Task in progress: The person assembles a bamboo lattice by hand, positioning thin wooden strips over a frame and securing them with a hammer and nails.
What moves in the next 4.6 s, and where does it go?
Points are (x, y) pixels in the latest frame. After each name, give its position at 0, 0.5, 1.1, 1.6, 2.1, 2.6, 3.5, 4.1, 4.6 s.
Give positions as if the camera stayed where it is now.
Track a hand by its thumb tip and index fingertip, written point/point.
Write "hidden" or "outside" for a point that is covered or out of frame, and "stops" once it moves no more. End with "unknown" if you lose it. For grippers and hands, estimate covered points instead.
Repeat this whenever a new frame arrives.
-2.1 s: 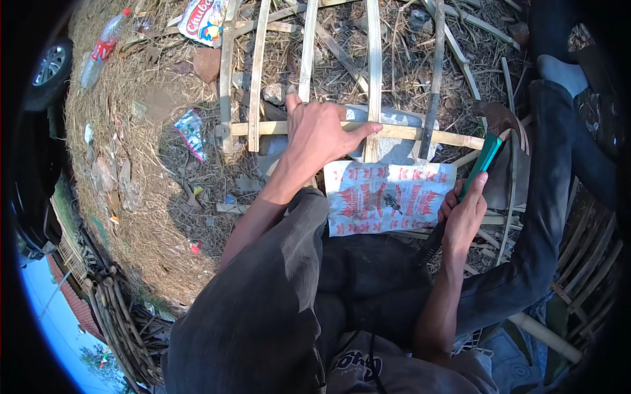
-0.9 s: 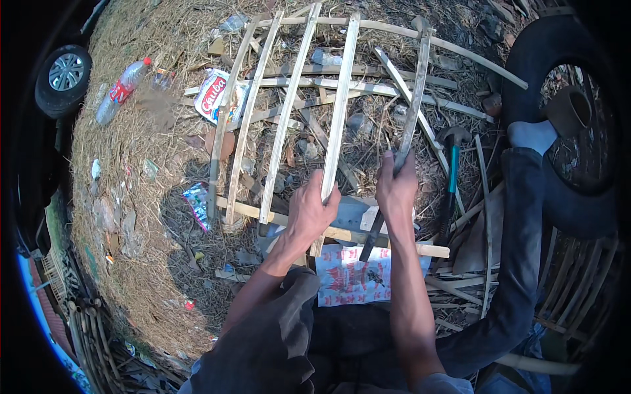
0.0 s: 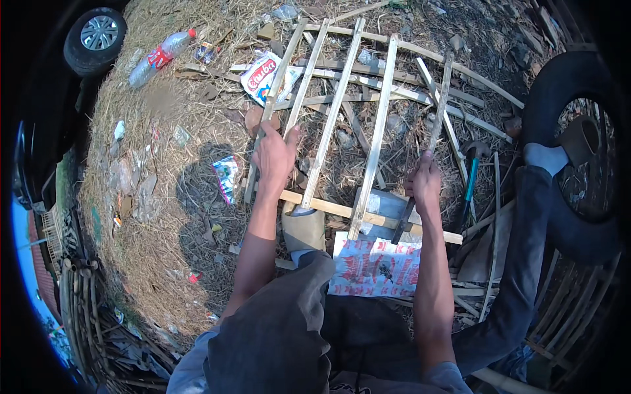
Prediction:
bamboo lattice frame: (350, 123) (348, 126) (348, 116) (358, 117) (356, 99) (359, 108) (321, 131) (338, 117) (360, 91)
left hand: (295, 129)/(273, 133) (285, 119)/(278, 126) (283, 101)/(272, 106) (265, 131)/(256, 142) (246, 119)/(240, 132) (242, 134)/(218, 147) (242, 190)/(269, 190) (306, 199)/(279, 190) (360, 195)/(325, 192)
right hand: (429, 149)/(417, 167) (422, 155)/(415, 177) (442, 154)/(424, 172) (449, 146)/(427, 157) (447, 136)/(431, 153) (436, 138)/(413, 150) (477, 141)/(489, 153) (345, 158)/(360, 166) (389, 154)/(387, 174)

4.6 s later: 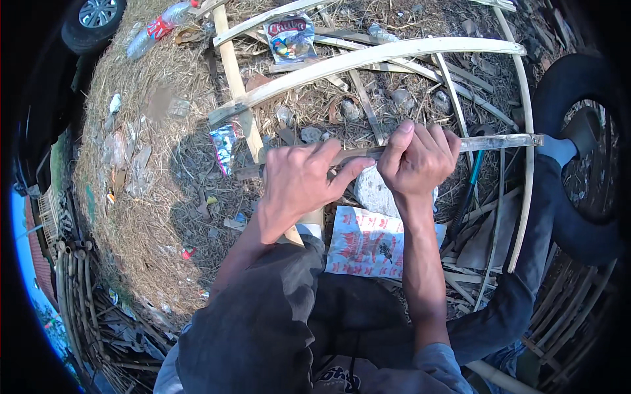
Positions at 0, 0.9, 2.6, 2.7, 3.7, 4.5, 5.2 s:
bamboo lattice frame: (375, 57) (409, 7) (378, 68) (375, 65) (375, 67) (392, 71) (397, 74)
left hand: (368, 166)/(331, 161) (403, 104)/(337, 76) (403, 224)/(405, 229) (404, 221)/(404, 229) (400, 215)/(396, 224) (266, 107)/(269, 121) (285, 118)/(294, 130)
right hand: (402, 124)/(398, 146) (482, 47)/(454, 81) (351, 131)/(372, 138) (354, 131)/(375, 139) (363, 139)/(385, 143) (406, 152)/(433, 156) (419, 149)/(446, 152)

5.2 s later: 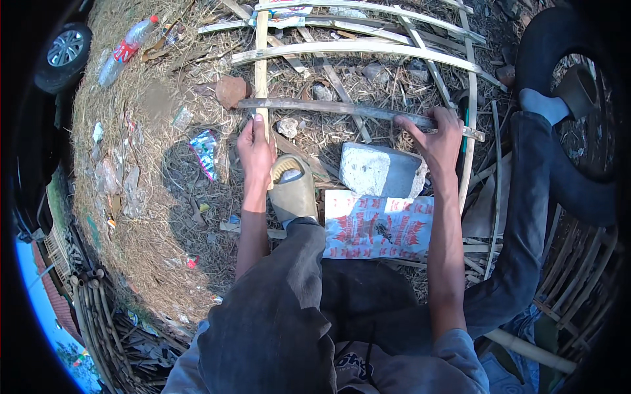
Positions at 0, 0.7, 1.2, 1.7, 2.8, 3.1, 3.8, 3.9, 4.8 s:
bamboo lattice frame: (365, 49) (412, 54) (415, 59) (406, 56) (409, 43) (407, 44) (415, 67) (415, 67) (372, 80)
loose bamboo strip: (306, 45) (306, 45) (306, 45) (294, 45) (234, 145) (365, 119) (405, 137) (410, 137) (364, 171)
left hand: (259, 115)/(270, 125) (321, 110)/(333, 120) (353, 132)/(334, 115) (290, 57)/(279, 46) (199, 233)/(205, 243) (267, 192)/(272, 204) (313, 104)/(317, 117) (324, 109)/(323, 118) (267, 142)/(269, 150)
right hand: (399, 122)/(429, 121) (392, 117)/(413, 107) (384, 121)/(400, 109) (337, 135)/(351, 134) (313, 99)/(323, 103) (327, 99)/(329, 100) (412, 130)/(400, 129) (412, 132)/(400, 134) (446, 198)/(438, 213)

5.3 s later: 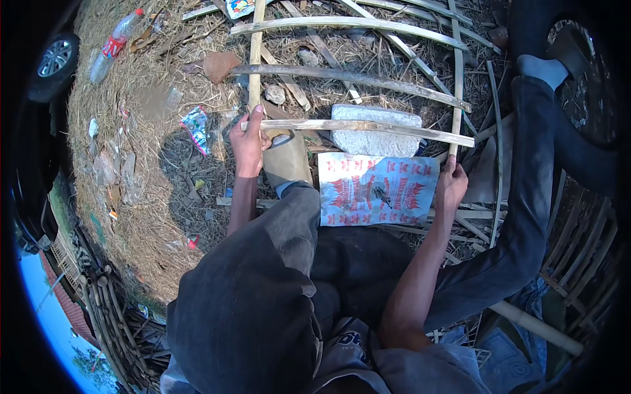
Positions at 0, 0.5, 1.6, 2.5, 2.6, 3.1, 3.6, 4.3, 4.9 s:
bamboo lattice frame: (357, 30) (352, 21) (374, 24) (376, 33) (375, 34) (369, 36) (357, 26) (355, 30) outside
loose bamboo strip: (360, 125) (359, 123) (367, 120) (367, 118) (367, 118) (354, 116) (343, 116) (344, 124) (293, 81)
left hand: (258, 108)/(262, 116) (248, 105)/(255, 115) (286, 93)/(286, 105) (283, 102)/(292, 124) (282, 101)/(290, 123) (258, 100)/(268, 119) (260, 102)/(271, 123) (253, 110)/(266, 128) (190, 74)/(201, 89)
right hand: (451, 155)/(443, 169) (452, 150)/(444, 170) (375, 120)/(391, 109) (465, 143)/(478, 152) (475, 148)/(477, 154) (456, 144)/(460, 137) (459, 145)/(462, 138) (452, 148)/(457, 140) (404, 102)/(411, 101)

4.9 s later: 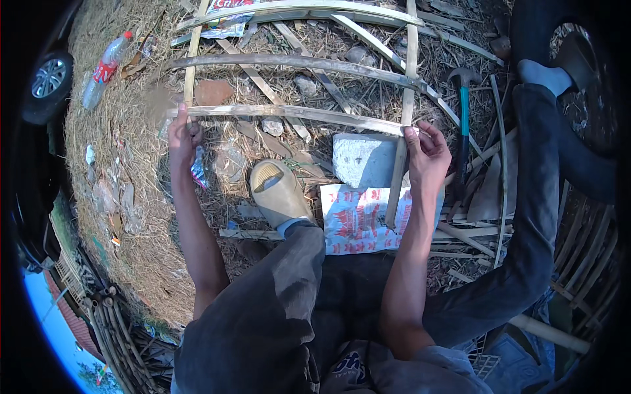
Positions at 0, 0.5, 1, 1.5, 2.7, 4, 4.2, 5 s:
bamboo lattice frame: (304, 20) (304, 30) (317, 18) (309, 19) (303, 19) (296, 24) (299, 20) (299, 20)
loose bamboo strip: (291, 111) (292, 123) (299, 116) (290, 126) (295, 117) (283, 110) (286, 78) (283, 50)
left hand: (182, 105)/(195, 120) (190, 114)/(200, 130) (199, 113)/(212, 127) (290, 131)/(264, 120) (339, 131)/(339, 119) (331, 121)/(336, 107) (337, 98)/(348, 85) (323, 55)/(332, 47)
right hand: (408, 129)/(415, 125) (396, 135)/(406, 131) (407, 131)/(415, 124) (403, 133)/(412, 127) (406, 131)/(414, 124) (410, 119)/(410, 120) (428, 101)/(426, 106) (406, 57)/(427, 54)

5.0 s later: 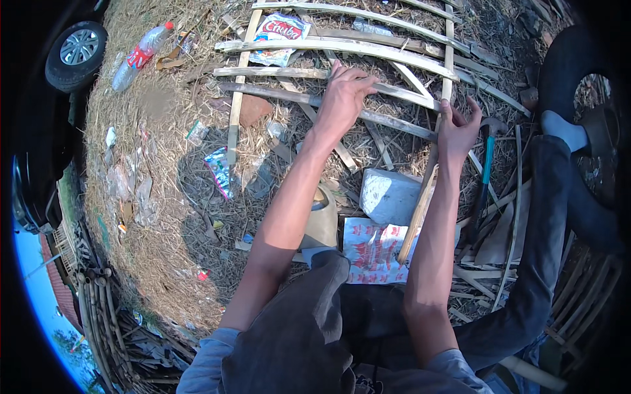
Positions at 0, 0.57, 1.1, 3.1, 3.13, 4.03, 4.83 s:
bamboo lattice frame: (345, 47) (345, 47) (345, 47) (352, 75) (352, 74) (341, 67) (349, 129)
loose bamboo strip: (330, 76) (340, 77) (339, 74) (333, 106) (330, 106) (326, 88) (331, 164)
left hand: (369, 88)/(378, 81) (367, 87)/(381, 82) (379, 88)/(390, 84) (315, 108)/(283, 111) (305, 105)/(278, 114) (271, 75)/(280, 74) (274, 162)/(289, 152)
right hand: (446, 101)/(465, 100) (440, 111)/(445, 102) (444, 106)/(449, 104) (429, 151)/(430, 157) (429, 151)/(430, 157) (435, 141)/(432, 145) (448, 189)/(450, 185)

